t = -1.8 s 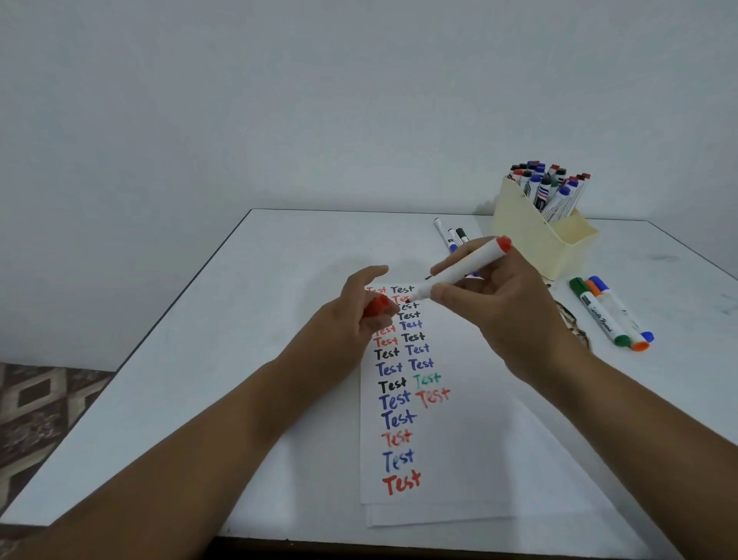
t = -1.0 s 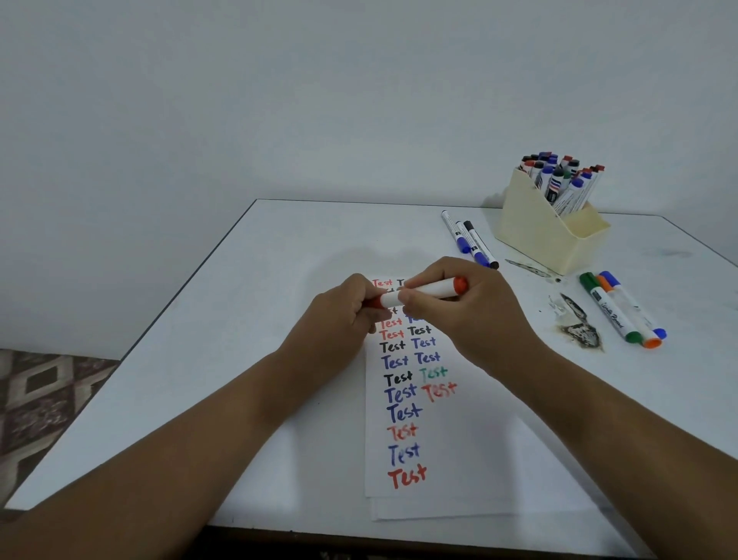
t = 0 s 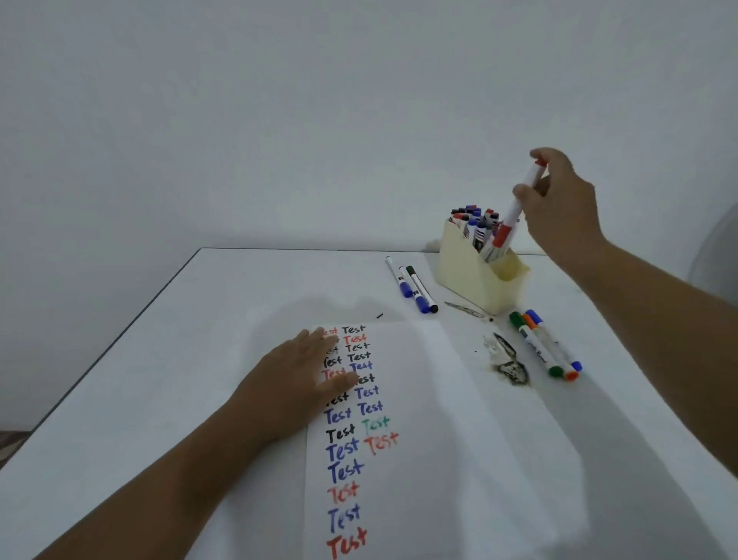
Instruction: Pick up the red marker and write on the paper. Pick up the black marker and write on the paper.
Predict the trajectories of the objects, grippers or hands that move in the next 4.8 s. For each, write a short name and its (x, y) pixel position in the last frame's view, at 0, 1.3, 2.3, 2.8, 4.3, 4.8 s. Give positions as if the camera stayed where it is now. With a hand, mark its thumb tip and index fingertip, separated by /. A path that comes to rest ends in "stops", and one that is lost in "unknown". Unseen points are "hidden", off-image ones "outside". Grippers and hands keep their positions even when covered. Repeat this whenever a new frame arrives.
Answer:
red whiteboard marker: (518, 206) (516, 273) stops
black whiteboard marker: (422, 289) (423, 287) (332, 326) (344, 327) (361, 350) (361, 345)
left hand: (355, 373)/(335, 329) (357, 375)/(333, 328) (327, 340)/(333, 343) (334, 348)/(336, 327) (324, 354)/(335, 313) (330, 351)/(318, 345)
right hand: (522, 185)/(531, 157) (436, 311)/(429, 310) (361, 314)/(358, 288) (366, 305)/(358, 307) (357, 367)/(351, 353) (358, 357)/(356, 340)

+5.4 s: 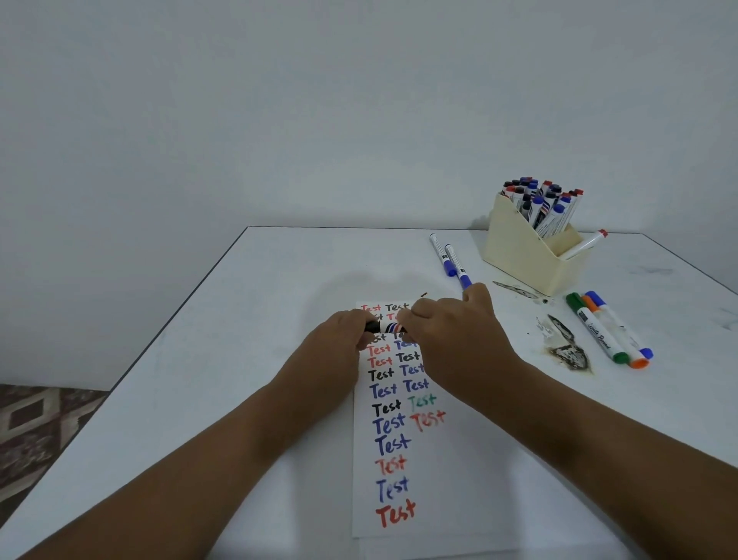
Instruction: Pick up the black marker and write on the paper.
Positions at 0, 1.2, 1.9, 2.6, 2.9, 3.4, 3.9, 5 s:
black whiteboard marker: (415, 324) (489, 338) (487, 390) (497, 390) (501, 385) (510, 380) (501, 341) (433, 336)
left hand: (357, 331)/(372, 327) (403, 356)/(384, 314) (401, 358)/(384, 316) (401, 357)/(383, 319) (400, 358)/(382, 318) (400, 359)/(382, 318) (403, 360)/(381, 308) (394, 339)/(398, 324)
right hand: (417, 341)/(410, 324) (441, 356)/(448, 333) (437, 410)/(457, 416) (442, 406)/(463, 414) (449, 399)/(469, 409) (462, 402)/(482, 410) (462, 355)/(483, 311) (443, 337)/(449, 338)

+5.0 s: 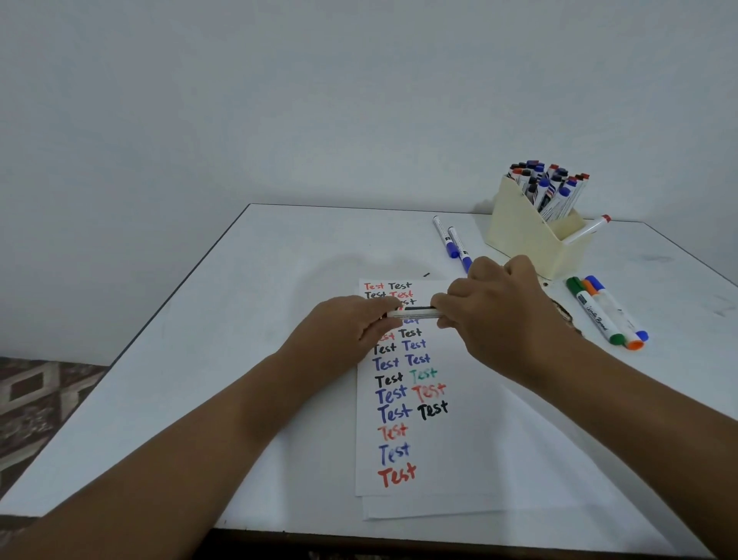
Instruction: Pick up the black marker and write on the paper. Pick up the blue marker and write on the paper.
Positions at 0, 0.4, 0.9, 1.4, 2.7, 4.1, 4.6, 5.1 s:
black whiteboard marker: (436, 313) (471, 271) (452, 293) (430, 299) hidden (582, 222) stops
blue whiteboard marker: (461, 249) (461, 249) (461, 249) (461, 249) (461, 249) (365, 277) (349, 262) (386, 265)
left hand: (398, 315)/(401, 300) (380, 306)/(385, 295) (375, 303)/(386, 292) (366, 303)/(378, 302) (403, 321)/(382, 282) (359, 266)/(378, 270) (352, 265)/(363, 269) (373, 284)/(376, 292)
right hand: (446, 314)/(451, 315) (461, 277)/(464, 266) (442, 296)/(450, 284) (418, 306)/(426, 296) (574, 216)/(585, 169) (392, 331)/(381, 307) (378, 262)/(381, 222) (397, 257)/(390, 245)

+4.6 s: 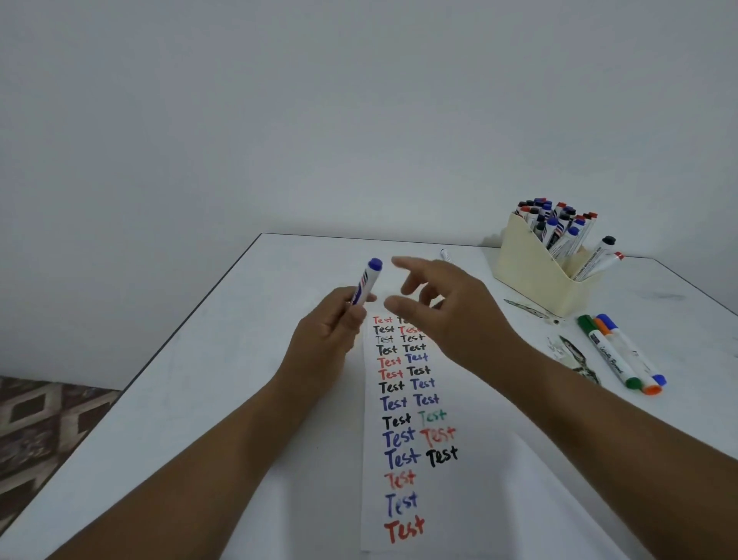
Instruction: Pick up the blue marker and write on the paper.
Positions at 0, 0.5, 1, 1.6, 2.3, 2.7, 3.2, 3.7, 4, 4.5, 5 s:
blue whiteboard marker: (359, 298) (397, 302) (444, 272) (433, 317) (423, 327) (435, 328) (508, 354) (512, 423) (511, 427) (523, 421) (520, 426)
left hand: (362, 302)/(373, 306) (383, 322)/(385, 329) (371, 318)/(369, 301) (380, 332)/(379, 314) (372, 334)/(379, 324) (404, 357)/(388, 296) (415, 378)/(400, 325) (414, 379)/(401, 332) stops
right hand: (389, 300)/(392, 260) (408, 296)/(401, 284) (434, 266)/(425, 261) (431, 319)/(436, 316) (429, 328)/(429, 333) (432, 331)/(440, 330) (502, 353)/(494, 345) (457, 455)/(472, 432) (455, 458)/(470, 438) (462, 444)/(477, 428) (459, 449)/(478, 440)

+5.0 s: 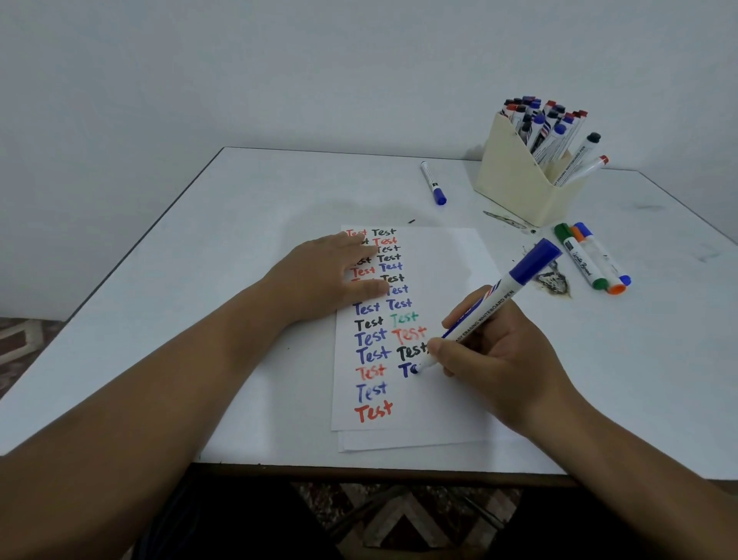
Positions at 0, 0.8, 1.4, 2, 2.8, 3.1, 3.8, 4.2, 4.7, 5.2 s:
blue whiteboard marker: (484, 308) (499, 301) (502, 291) (444, 252) (412, 246) (419, 233) (439, 213) (411, 233) (408, 208) (596, 115)
left hand: (386, 285)/(375, 243) (388, 285)/(376, 242) (387, 285)/(377, 243) (387, 271)/(372, 197) (374, 254)/(374, 237) (378, 254)/(371, 207) (355, 248)/(365, 234) (356, 252)/(366, 245) (382, 257)/(364, 215) (385, 262)/(365, 231)
right hand: (426, 341)/(445, 331) (443, 326)/(462, 315) (449, 317)/(464, 303) (457, 267)/(463, 262) (430, 243)/(442, 249) (443, 236)/(446, 238) (426, 227)/(433, 212) (401, 241)/(411, 233) (400, 212)/(408, 206) (600, 102)/(622, 83)

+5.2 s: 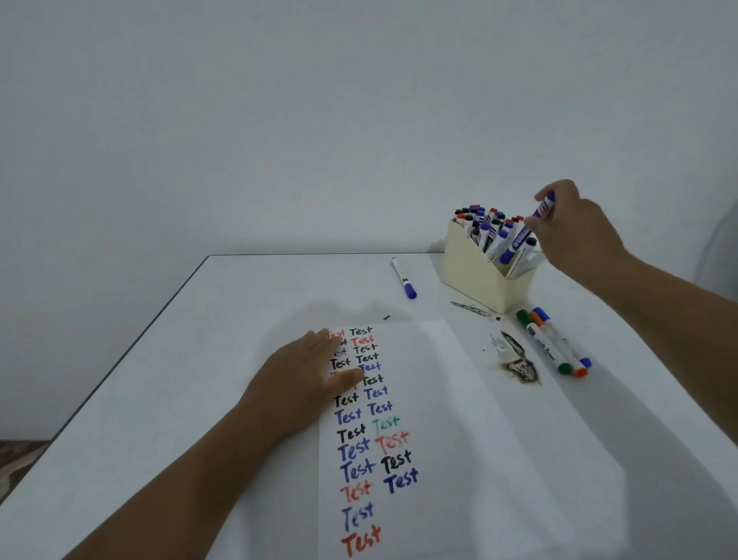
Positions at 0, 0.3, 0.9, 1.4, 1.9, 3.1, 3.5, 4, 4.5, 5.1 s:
blue whiteboard marker: (527, 229) (512, 258) (524, 264) stops
blue whiteboard marker: (404, 278) (404, 278) (404, 278) (394, 279) (376, 321) (366, 336) (370, 328) (396, 326) (379, 330) (374, 332)
left hand: (362, 367)/(342, 335) (361, 368)/(341, 330) (361, 368)/(340, 328) (357, 364)/(335, 322) (344, 345)/(335, 311) (344, 353)/(348, 336) (350, 353)/(345, 321) (333, 346)/(335, 314) (335, 344)/(337, 330) (324, 344)/(335, 332)
right hand: (528, 217)/(542, 202) (512, 247)/(512, 236) (410, 274)/(399, 266) (410, 288)/(399, 283) (404, 320)/(383, 303) (364, 343)/(366, 334) (375, 332)/(370, 320) (393, 327)/(387, 320) (394, 326)/(383, 331) (381, 336)/(371, 341)

